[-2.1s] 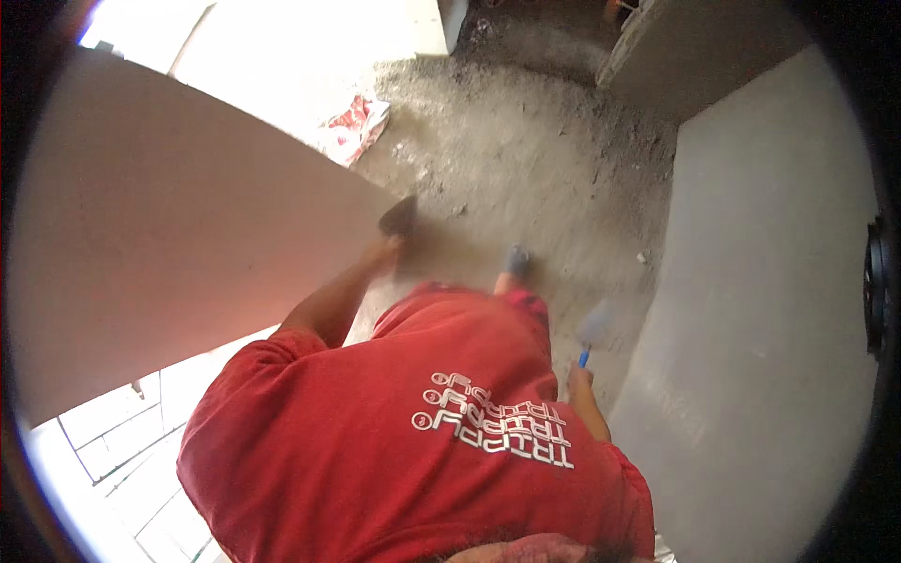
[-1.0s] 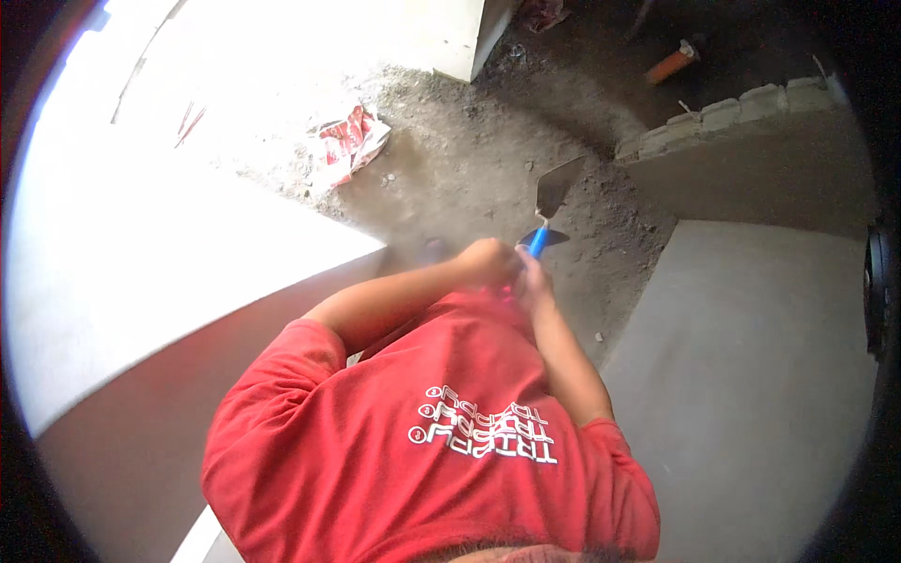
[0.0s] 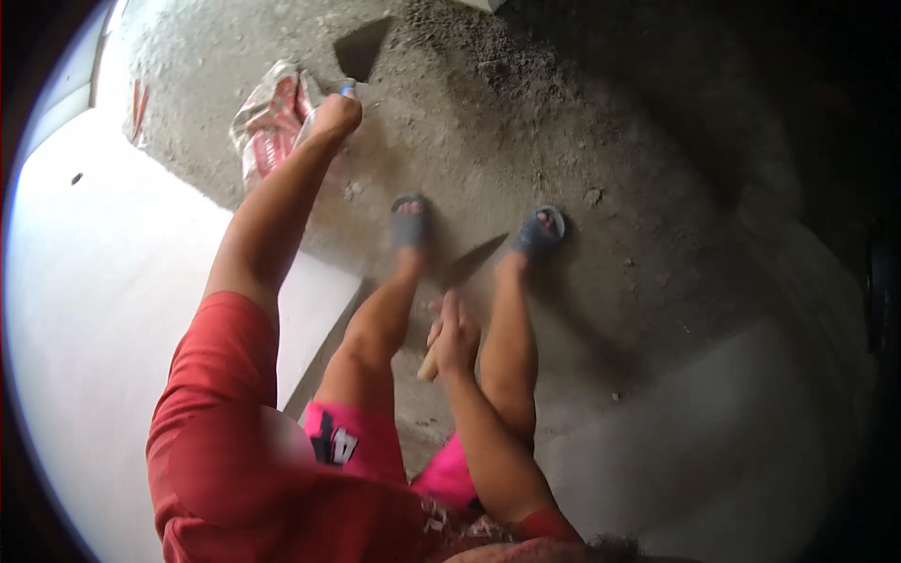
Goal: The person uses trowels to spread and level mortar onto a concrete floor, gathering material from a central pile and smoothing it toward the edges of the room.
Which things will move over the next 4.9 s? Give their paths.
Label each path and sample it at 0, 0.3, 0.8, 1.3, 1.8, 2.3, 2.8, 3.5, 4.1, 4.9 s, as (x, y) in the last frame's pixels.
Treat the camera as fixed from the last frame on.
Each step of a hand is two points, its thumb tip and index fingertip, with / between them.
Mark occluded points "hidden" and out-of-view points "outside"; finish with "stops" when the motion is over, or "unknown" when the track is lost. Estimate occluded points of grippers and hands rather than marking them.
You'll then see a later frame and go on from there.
blue-handled trowel: (355, 68) (441, 78) (390, 44) (403, 63) (453, 142) (481, 118) (468, 90) (495, 103) (484, 35) (519, 46)
wooden-handled trowel: (455, 289) (438, 265) (419, 263) (417, 276) (415, 282) (409, 303) (411, 316) (413, 338) (412, 263) (397, 258)
left hand: (359, 91)/(349, 107) (456, 103)/(441, 108) (410, 67)/(416, 84) (419, 95)/(419, 118) (441, 181)/(427, 186) (481, 157)/(467, 163) (482, 125)/(468, 127) (516, 141)/(499, 135) (480, 51)/(470, 50) (523, 70)/(506, 71)
right hand: (458, 291)/(439, 304) (425, 278)/(419, 294) (410, 273)/(407, 289) (406, 283)/(404, 295) (404, 292)/(405, 306) (399, 289)/(400, 301) (402, 283)/(405, 294) (415, 287)/(407, 302) (406, 269)/(400, 285) (387, 265)/(377, 281)

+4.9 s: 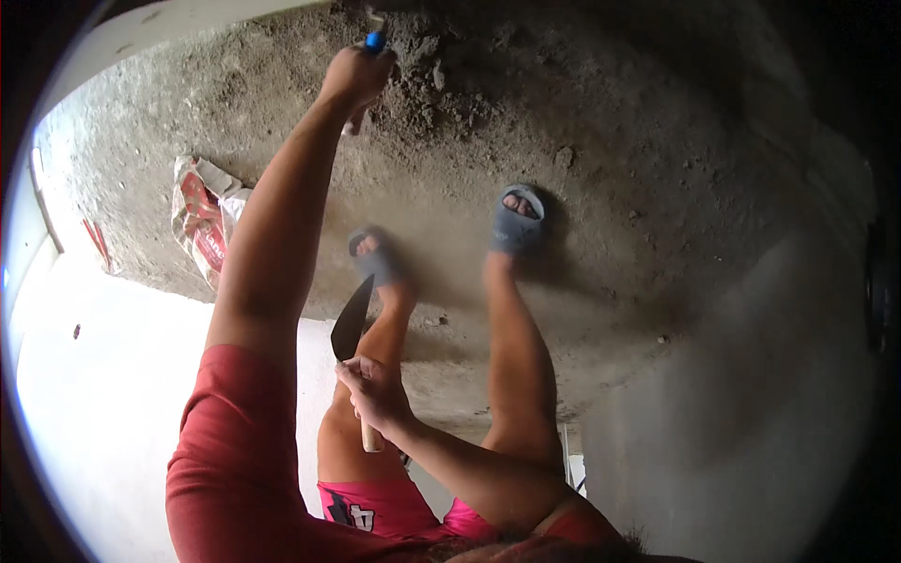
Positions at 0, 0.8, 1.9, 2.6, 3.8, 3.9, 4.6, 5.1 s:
blue-handled trowel: (376, 28) (317, 42) (410, 51) (416, 72) (330, 25) outside outside outside
wooden-handled trowel: (349, 349) (363, 338) (343, 345) (342, 349) (344, 330) (338, 334) (331, 321) (330, 316)
left hand: (393, 56)/(379, 64) (345, 68)/(330, 84) (419, 103)/(402, 97) (412, 131)/(401, 135) (353, 76)/(336, 77) (355, 21)/(333, 24) (425, 0)/outside (425, 31)/(408, 18)
right hand: (340, 364)/(341, 379) (345, 366)/(349, 360) (327, 384)/(328, 371) (331, 389)/(332, 376) (328, 371)/(331, 359) (324, 377)/(327, 365) (315, 370)/(317, 356) (312, 368)/(314, 353)

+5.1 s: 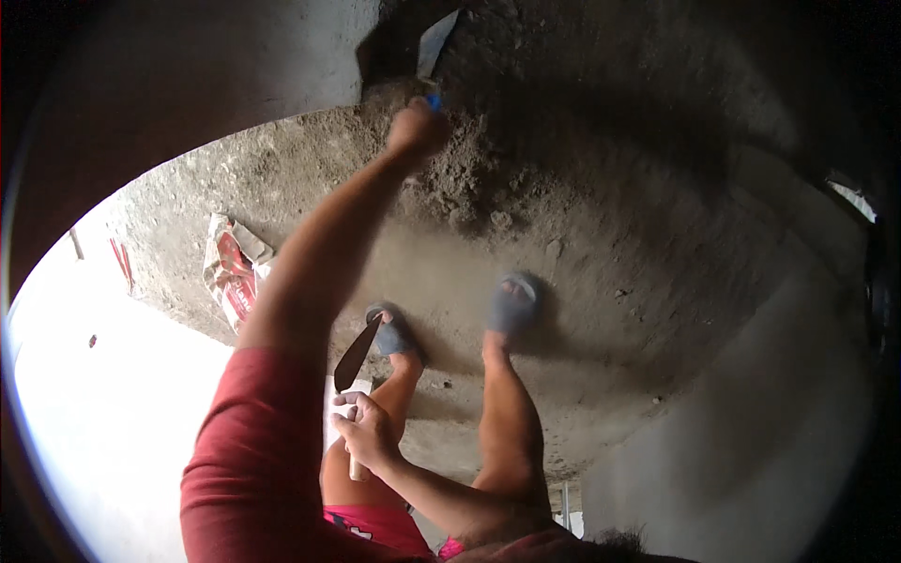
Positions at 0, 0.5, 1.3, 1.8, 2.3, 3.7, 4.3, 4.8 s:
blue-handled trowel: (432, 68) (443, 68) (431, 216) (546, 329) (644, 53) outside outside (501, 34)
wooden-handled trowel: (351, 377) (351, 374) (500, 330) (526, 275) (462, 140) (426, 200) (426, 204) (407, 185)
small red and white pack: hidden hidden outside outside outside outside outside (450, 33)
left hand: (437, 134)/(422, 118) (445, 117)/(431, 116) (397, 316)/(399, 302) (543, 247)/(590, 270) (497, 175)/(497, 183) (432, 230)/(437, 241) (434, 233)/(441, 241) (414, 207)/(423, 222)
right hand: (334, 417)/(336, 405) (334, 413)/(336, 402) (469, 350)/(458, 339) (533, 320)/(519, 306) (636, 37)/(635, 70) outside outside (560, 58)/(540, 30)

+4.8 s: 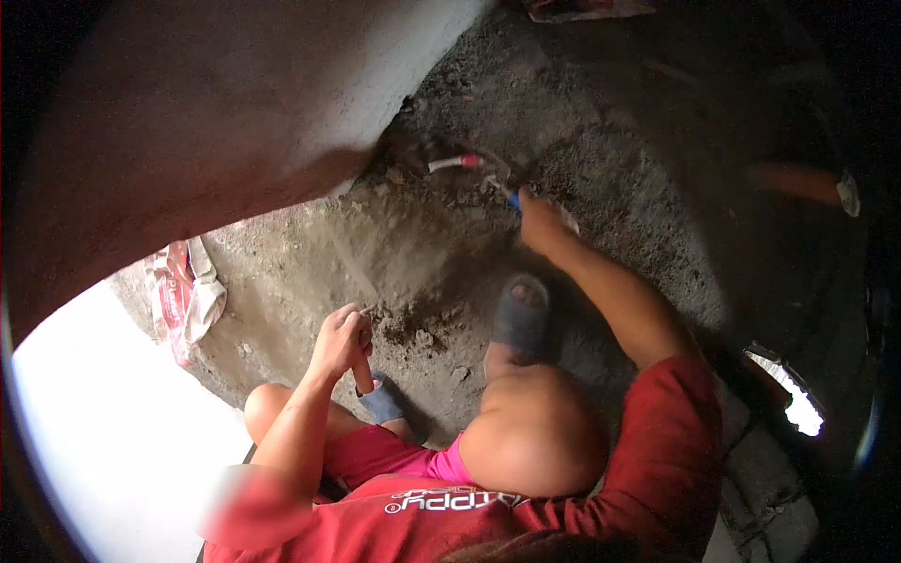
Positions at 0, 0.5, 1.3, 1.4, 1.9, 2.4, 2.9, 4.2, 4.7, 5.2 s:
blue-handled trowel: (496, 180) (595, 117) (510, 107) (483, 133) (510, 126) (457, 241) (531, 230) (512, 199) (520, 201) (488, 191)
wooden-handled trowel: (360, 293) (344, 299) (353, 297) (354, 293) (362, 288) (364, 285) (387, 293) (335, 305) (316, 301) (303, 292)
small red and white pack: (455, 162) (464, 177) (464, 177) (464, 177) (464, 177) (464, 177) (498, 203) (404, 299) stops
left hand: (359, 314)/(362, 330) (348, 324)/(348, 334) (351, 320)/(354, 332) (351, 316)/(354, 329) (360, 312)/(361, 324) (359, 307)/(358, 319) (376, 319)/(379, 326) (336, 330)/(338, 339) (320, 326)/(323, 334) (310, 317)/(312, 325)
right hand: (533, 222)/(529, 189) (584, 141)/(603, 136) (521, 142)/(531, 124) (501, 182)/(508, 155) (533, 176)/(536, 160) (490, 286)/(488, 262) (545, 273)/(551, 256) (533, 228)/(545, 215) (553, 230)/(553, 217) (519, 225)/(522, 211)

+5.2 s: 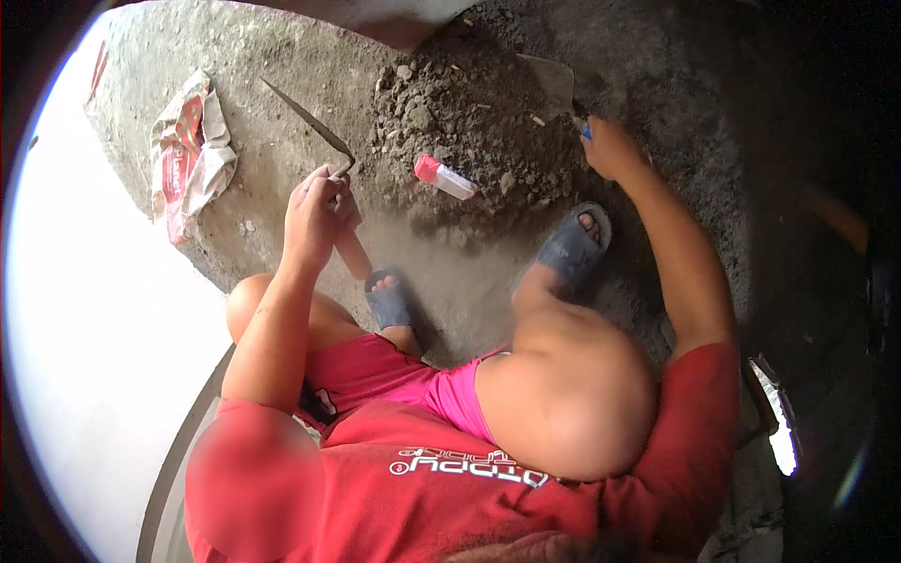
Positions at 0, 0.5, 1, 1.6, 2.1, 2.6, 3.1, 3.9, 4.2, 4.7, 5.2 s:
blue-handled trowel: (563, 99) (591, 81) (538, 116) (550, 115) (660, 168) (589, 170) (543, 189) (620, 250) (585, 232) (515, 256) (547, 281)
wooden-handled trowel: (335, 149) (351, 153) (348, 153) (347, 182) (369, 135) (362, 144) (334, 119) (319, 121) (355, 65) (410, 173) (348, 121)
small red and white pack: (445, 177) (445, 177) (445, 177) (445, 177) (445, 177) (445, 177) (445, 177) (445, 177) (445, 177) (443, 223) (376, 295)
left hand: (337, 181)/(338, 191) (347, 171)/(348, 181) (340, 162)/(343, 177) (347, 161)/(352, 165) (366, 145)/(375, 151) (359, 156)/(366, 161) (344, 143)/(355, 148) (288, 166)/(282, 153) (336, 96)/(329, 86) (391, 203)/(393, 189) (339, 167)/(331, 157)
right hand: (589, 142)/(593, 130) (619, 126)/(625, 117) (562, 173)/(564, 153) (573, 166)/(568, 141) (653, 202)/(664, 202) (584, 221)/(597, 220) (553, 239)/(563, 235) (594, 304)/(612, 295) (563, 256)/(579, 254) (493, 300)/(511, 286) (509, 317)/(520, 317)

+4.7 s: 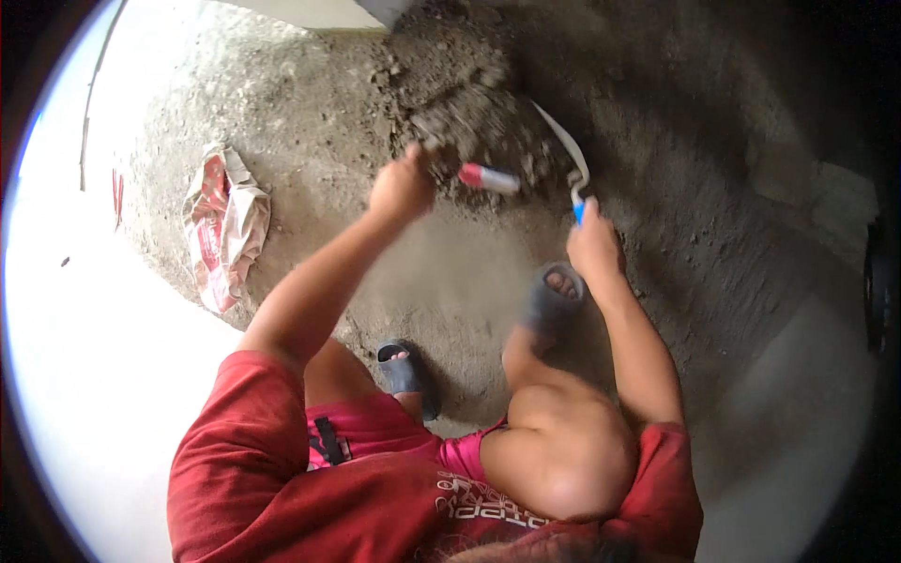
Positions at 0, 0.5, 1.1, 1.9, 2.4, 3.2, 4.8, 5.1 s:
blue-handled trowel: (574, 166) (620, 178) (645, 203) (667, 208) (663, 215) (674, 219) (695, 279) (688, 289)
wooden-handled trowel: (429, 135) (351, 120) (402, 106) (422, 33) outside (519, 36) (543, 110) (357, 40)
small red and white pack: (489, 179) (448, 287) stops
left hand: (424, 174)/(420, 159) (360, 167)/(350, 163) (407, 159)/(395, 150) (389, 83)/(403, 69) (394, 26)/(381, 25) (505, 68)/(507, 58) (517, 135)/(507, 129) (367, 84)/(361, 76)
right hand: (578, 226)/(589, 202) (604, 240)/(616, 238) (610, 255)/(615, 261) (628, 252)/(628, 261) (627, 264)/(627, 273) (633, 268)/(637, 278) (654, 299)/(649, 307) (644, 307)/(638, 316)

